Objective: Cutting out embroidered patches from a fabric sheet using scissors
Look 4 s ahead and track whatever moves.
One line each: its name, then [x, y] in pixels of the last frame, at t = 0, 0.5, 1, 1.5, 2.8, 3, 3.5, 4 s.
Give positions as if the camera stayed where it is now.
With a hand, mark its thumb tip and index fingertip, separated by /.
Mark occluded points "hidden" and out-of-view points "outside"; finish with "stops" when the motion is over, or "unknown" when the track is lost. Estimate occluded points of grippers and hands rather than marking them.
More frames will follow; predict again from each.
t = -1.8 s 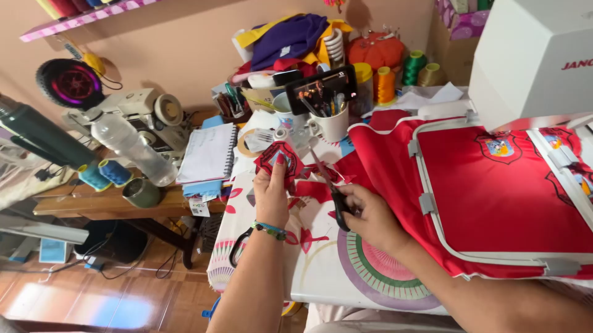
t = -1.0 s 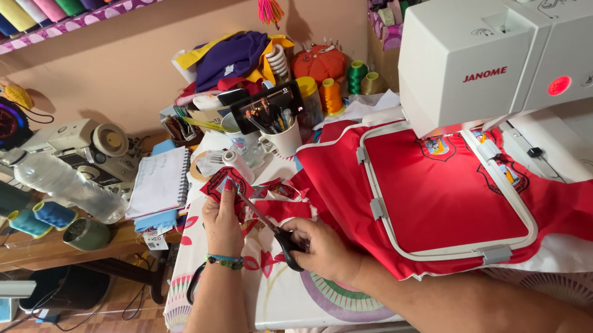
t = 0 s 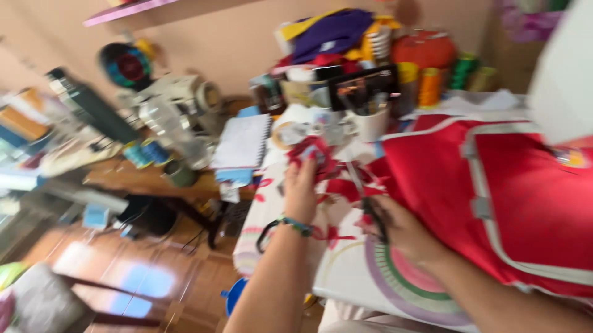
red embroidered shield patch: [309, 154] [327, 162] [329, 167] [326, 168] [331, 171] [335, 172] stops
left hand: [311, 161]/[315, 161] [326, 164]/[325, 184] [336, 173]/[344, 183] [335, 174]/[344, 179] [340, 176]/[348, 176] [343, 179]/[351, 186] [348, 183]/[354, 198] [345, 183]/[356, 182]
right hand: [361, 224]/[359, 201] [357, 224]/[349, 209] [363, 218]/[349, 207] [364, 220]/[357, 215] [366, 218]/[355, 215] [367, 217]/[349, 209] [364, 217]/[350, 209] [361, 220]/[355, 210]

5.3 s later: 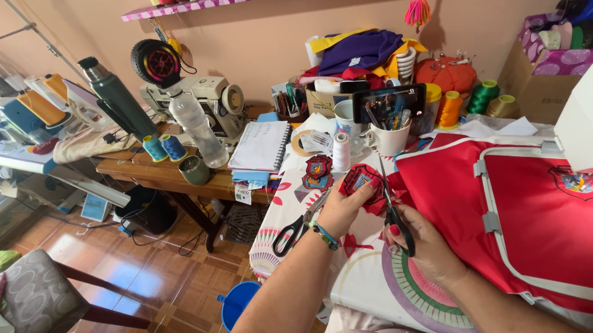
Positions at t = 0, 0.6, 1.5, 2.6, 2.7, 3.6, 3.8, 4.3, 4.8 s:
left hand: [375, 181]/[376, 186] [373, 182]/[371, 187] [376, 187]/[376, 185] [380, 189]/[377, 187] [380, 190]/[378, 187] [374, 193]/[373, 187] [376, 193]/[375, 187] [378, 195]/[376, 187] [373, 186]/[372, 183]

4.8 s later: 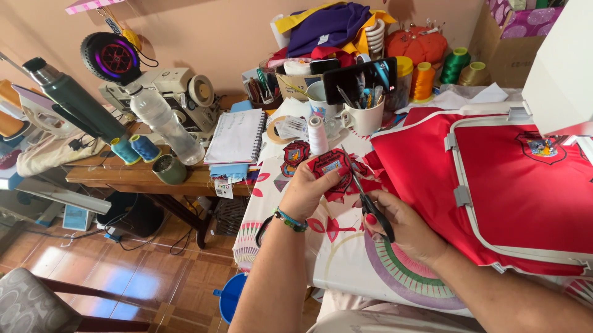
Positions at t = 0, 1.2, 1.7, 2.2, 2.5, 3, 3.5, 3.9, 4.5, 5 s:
red embroidered shield patch: [331, 168] [331, 175] [334, 176] [341, 181] [341, 184] [346, 181] [347, 186] [348, 188] [355, 190] [353, 193]
left hand: [345, 168]/[344, 166] [343, 177]/[345, 170] [346, 178]/[349, 170] [352, 185]/[354, 176] [350, 183]/[352, 176] [355, 182]/[356, 178] [349, 173]/[349, 172] [352, 174]/[350, 174] [356, 176]/[355, 177] [355, 174]/[356, 175]

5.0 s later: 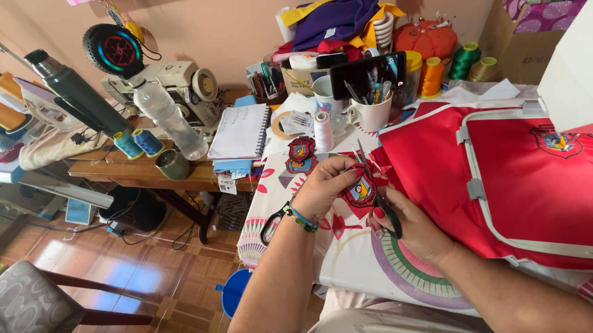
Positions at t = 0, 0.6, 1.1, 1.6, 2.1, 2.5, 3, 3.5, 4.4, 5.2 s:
red embroidered shield patch: [359, 190] [367, 189] [371, 189] [371, 189] [367, 194] [373, 192] [376, 190] [378, 188] [376, 186] [373, 186]
left hand: [362, 171]/[363, 171] [367, 170]/[367, 175] [372, 172]/[372, 176] [367, 172]/[369, 178] [362, 175]/[365, 180] [365, 175]/[368, 185] [367, 177]/[367, 188] [367, 177]/[371, 185] [365, 174]/[371, 178] [362, 173]/[365, 183]
right hand: [372, 209]/[366, 200] [371, 204]/[367, 193] [366, 207]/[363, 191] [377, 213]/[359, 201] [369, 214]/[358, 194] [365, 213]/[364, 206] [367, 208]/[368, 211] [371, 207]/[371, 212] [371, 205]/[374, 209] [369, 211]/[374, 207]

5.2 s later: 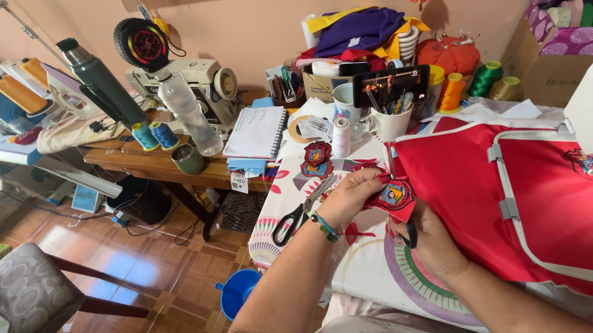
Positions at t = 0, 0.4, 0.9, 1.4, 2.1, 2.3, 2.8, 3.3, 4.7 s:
red embroidered shield patch: [394, 194] [392, 196] [387, 195] [385, 184] [372, 214] [364, 223] [368, 239] [368, 232] [399, 289]
black-handled scissors: [401, 210] [401, 211] [406, 218] [406, 216] [402, 200] [405, 205] [397, 203] [396, 201] [442, 316]
left hand: [384, 180]/[385, 191] [383, 181]/[387, 188] [377, 183]/[382, 182] [374, 175]/[374, 169] [375, 203]/[384, 183] [369, 216]/[370, 192] [373, 234]/[378, 205] [378, 226]/[374, 220] [412, 283]/[416, 284]
right hand: [389, 219]/[393, 216] [388, 224]/[390, 213] [383, 227]/[387, 210] [390, 215]/[393, 210] [390, 219]/[397, 206] [386, 223]/[392, 206] [384, 225]/[389, 205] [381, 222]/[386, 201] outside/[430, 329]

